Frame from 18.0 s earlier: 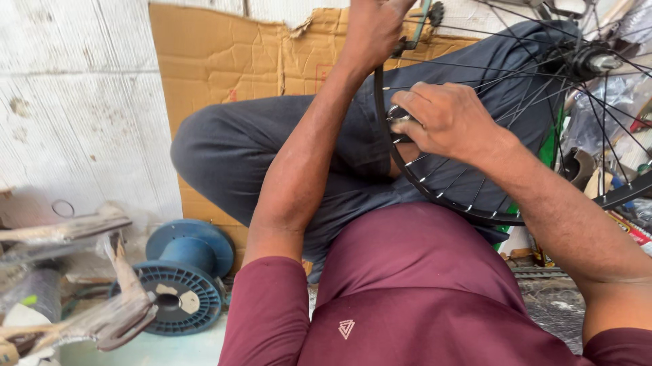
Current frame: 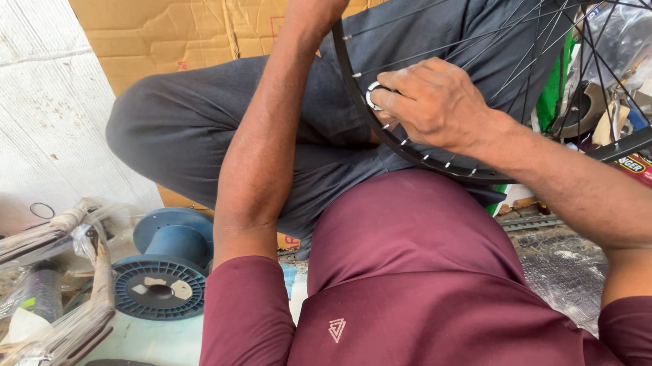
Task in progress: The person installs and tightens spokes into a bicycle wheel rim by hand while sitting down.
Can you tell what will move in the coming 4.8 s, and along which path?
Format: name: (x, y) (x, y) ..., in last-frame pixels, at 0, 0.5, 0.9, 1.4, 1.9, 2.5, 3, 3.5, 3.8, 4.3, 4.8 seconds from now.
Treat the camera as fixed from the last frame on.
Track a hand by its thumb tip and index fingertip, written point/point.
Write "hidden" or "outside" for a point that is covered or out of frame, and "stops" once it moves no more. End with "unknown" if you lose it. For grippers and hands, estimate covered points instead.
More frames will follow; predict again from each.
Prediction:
round metal spoke wrench: (378, 97) (373, 69) (368, 44) (348, 33) (366, 46) (368, 68) (371, 71) (362, 61) (357, 56) outside outside
right hand: (383, 111)/(379, 94) (366, 100)/(371, 83) (376, 51)/(375, 40) (349, 28)/(367, 42) (375, 38)/(372, 30) (380, 82)/(372, 70) (377, 90)/(370, 73) (379, 99)/(370, 67) (357, 60)/(356, 43) outside outside

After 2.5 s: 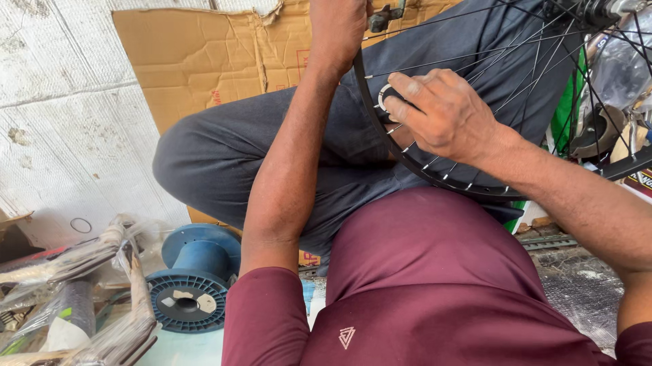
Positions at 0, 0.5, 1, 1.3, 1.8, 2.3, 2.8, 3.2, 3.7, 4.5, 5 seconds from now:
black spoked bicycle wheel: (583, 18) (585, 11) (587, 2) outside outside outside outside outside outside (571, 14) (595, 3)
round metal spoke wrench: (389, 99) (392, 102) (383, 92) (378, 87) (377, 16) (375, 8) (371, 12) (380, 85) (381, 90) (385, 104) (392, 108)
right hand: (401, 111)/(393, 101) (398, 119)/(391, 104) (399, 126)/(390, 97) (378, 90)/(377, 75) outside (374, 19)/outside (362, 31)/outside (392, 90)/(399, 76) (387, 104)/(399, 81) (380, 93)/(396, 92) (405, 94)/(395, 93)

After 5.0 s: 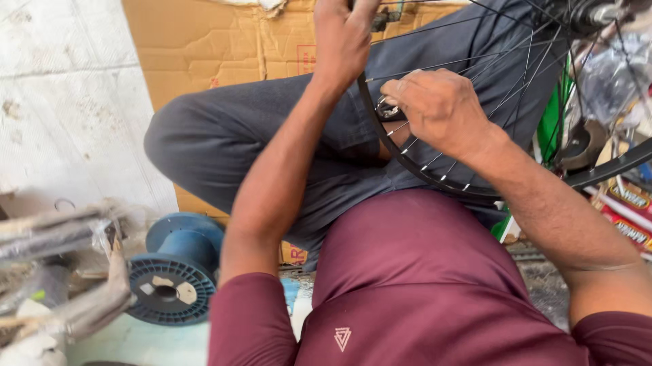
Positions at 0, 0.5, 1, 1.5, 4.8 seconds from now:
black spoked bicycle wheel: (579, 22) (559, 35) (553, 47) (544, 42) (550, 40)
left hand: outside/(367, 13) (363, 14)/(364, 29) (354, 29)/(357, 33) (359, 13)/(360, 36) (360, 17)/(359, 36)
right hand: (400, 94)/(391, 92) (390, 127)/(391, 107) (376, 102)/(384, 92) (390, 125)/(378, 93) (389, 128)/(389, 103)

